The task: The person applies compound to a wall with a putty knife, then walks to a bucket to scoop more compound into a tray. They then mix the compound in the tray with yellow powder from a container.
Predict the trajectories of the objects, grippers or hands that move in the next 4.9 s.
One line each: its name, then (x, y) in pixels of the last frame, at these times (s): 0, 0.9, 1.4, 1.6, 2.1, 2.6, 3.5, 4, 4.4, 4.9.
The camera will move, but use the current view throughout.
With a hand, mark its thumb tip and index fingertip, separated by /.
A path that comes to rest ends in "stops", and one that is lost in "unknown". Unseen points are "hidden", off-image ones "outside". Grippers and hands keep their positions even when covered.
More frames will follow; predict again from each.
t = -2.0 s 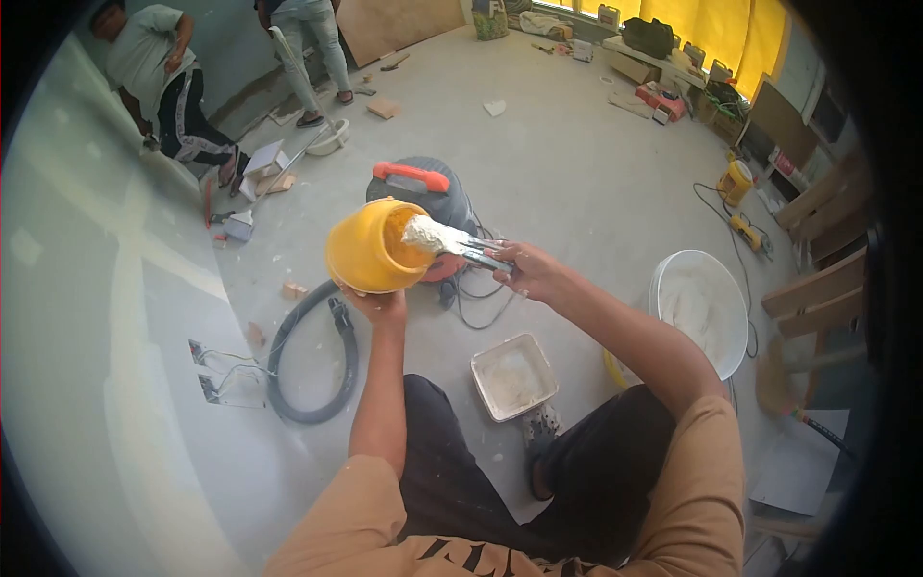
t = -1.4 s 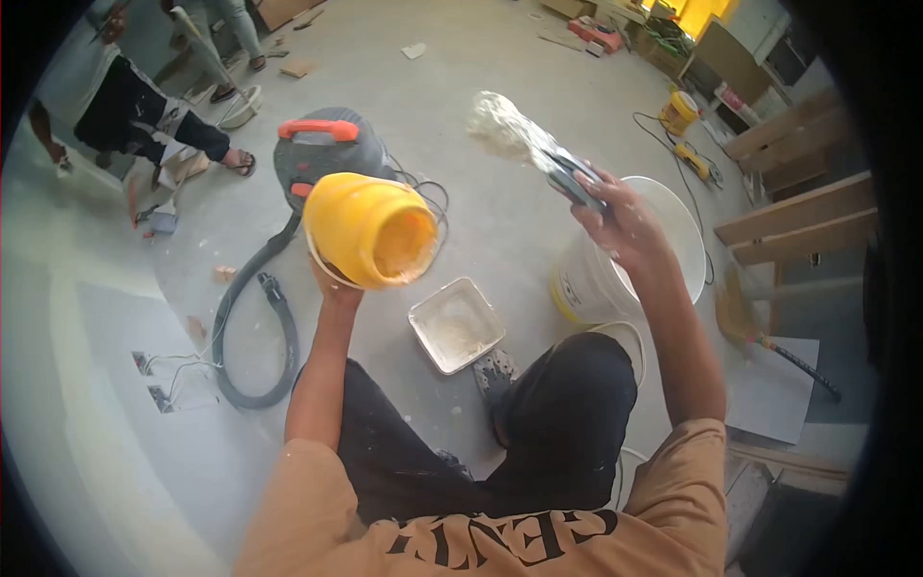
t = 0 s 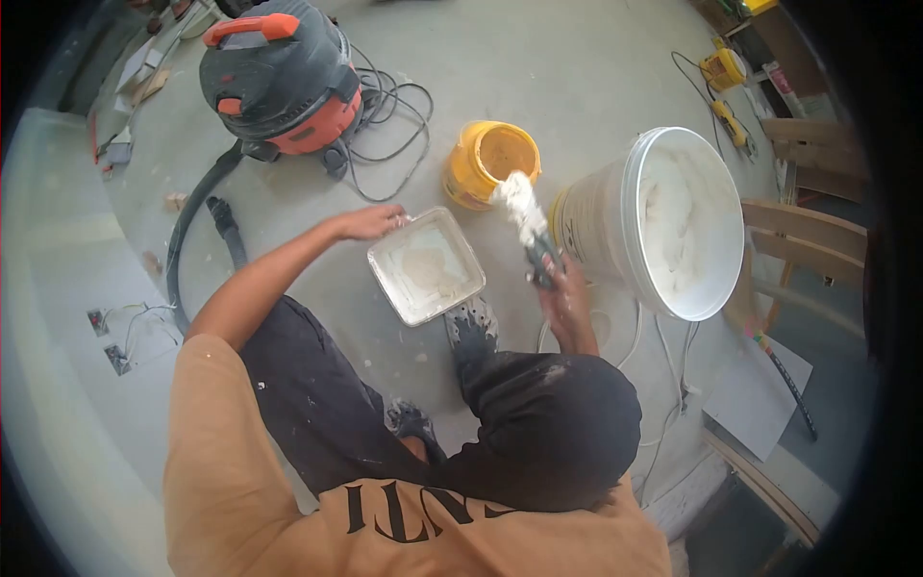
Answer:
putty knife: (532, 231) (430, 250) (476, 257) (457, 237) (424, 196) (428, 220) (415, 239) (419, 233) (463, 247) (456, 226)
white square tray: (425, 265) (398, 223) (396, 225) stops
left hand: (406, 219)/(402, 217) (366, 185)/(369, 181) stops
right hand: (546, 257)/(542, 246) (459, 277)/(437, 259) (505, 288)/(483, 270) (497, 254)/(473, 239) (429, 187)/(427, 191) (443, 207)/(433, 213) (425, 219)/(424, 221) (438, 232)/(430, 227) (474, 245)/(474, 246) (476, 236)/(471, 216)

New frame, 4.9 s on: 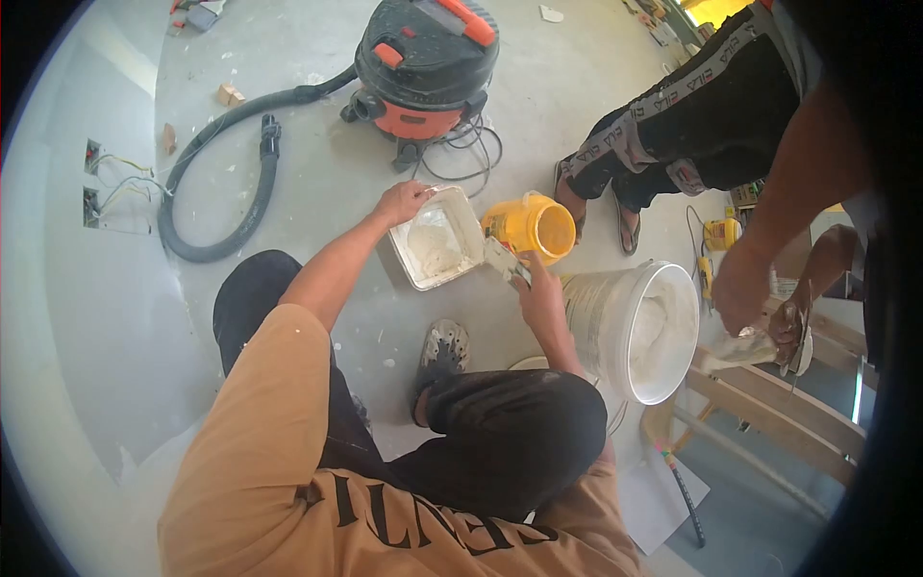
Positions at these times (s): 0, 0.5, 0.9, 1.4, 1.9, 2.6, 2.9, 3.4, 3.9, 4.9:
yellow plastic jar: (531, 229) (531, 229) (531, 229) (531, 229) (531, 229) (551, 246) (555, 260) (555, 273) stops
putty knife: (509, 264) (473, 248) (453, 226) (450, 252) (485, 279) (605, 272) (588, 282) (569, 293) (561, 299) (547, 311)
white square tray: (436, 238) (433, 239) (433, 239) (437, 237) (440, 239) (462, 253) stops
left hand: (433, 193)/(430, 193) (434, 191)/(429, 191) (432, 193)/(425, 194) (433, 195)/(430, 195) (434, 193)/(431, 191) (567, 216)/(565, 215) (563, 254)/(566, 235) (523, 292)/(574, 265) (513, 294)/(565, 271) (524, 284)/(578, 269)
right hand: (521, 279)/(524, 262) (479, 236)/(481, 235) (468, 230)/(462, 219) (473, 278)/(463, 256) (503, 304)/(501, 281) (606, 296)/(614, 283) (584, 308)/(593, 294) (564, 311)/(568, 300) (521, 270)/(523, 267) (552, 331)/(548, 323)

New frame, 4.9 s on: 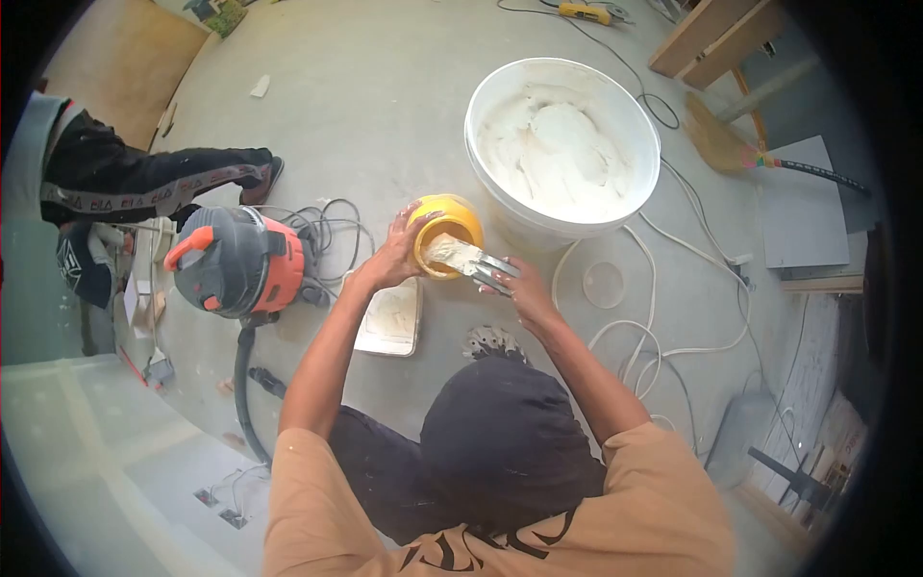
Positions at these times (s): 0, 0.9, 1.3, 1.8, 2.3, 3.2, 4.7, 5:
yellow plastic jar: (446, 235) (443, 246) (446, 248) (447, 249) (432, 229) (420, 221) stops
putty knife: (473, 263) (440, 280) (460, 286) (463, 295) (472, 270) (420, 308) (405, 312) (406, 312)
white square tray: (385, 314) (385, 314) (385, 314) (385, 314) (385, 314) (366, 321) stops
left hand: (433, 274)/(440, 212) (434, 295)/(443, 243) (430, 291)/(454, 245) (439, 299)/(457, 246) (422, 265)/(407, 203) (341, 311)/(347, 303) (343, 315)/(342, 314) (343, 314)/(342, 312)
right hand: (494, 270)/(489, 264) (454, 285)/(450, 277) (467, 284)/(459, 274) (472, 289)/(465, 280) (493, 280)/(487, 267) (445, 330)/(427, 326) (380, 322)/(379, 313) (415, 311)/(389, 315)

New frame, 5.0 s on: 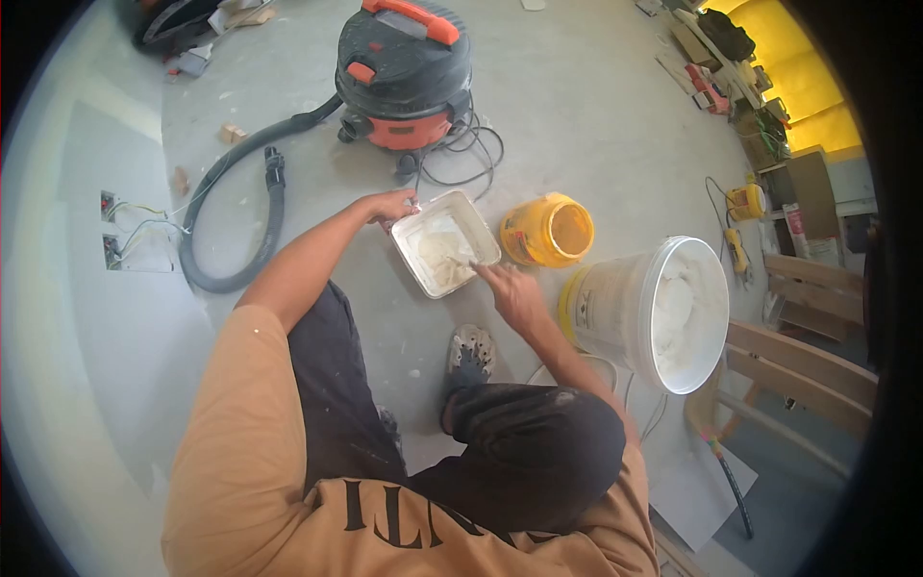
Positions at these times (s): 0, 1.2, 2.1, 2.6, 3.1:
putty knife: (461, 267) (577, 229) hidden hidden hidden
clear round lid: (577, 396) (577, 396) (586, 241) (585, 224) (568, 223)
left hand: (421, 211)/(417, 207) (415, 207)/(415, 204) (406, 199)/(407, 200) (414, 207)/(419, 206) (433, 209)/(427, 222)
right hand: (499, 285)/(479, 265) (540, 382)/(554, 368) (557, 259)/(615, 244) (573, 208)/(617, 180) (565, 210)/(593, 189)

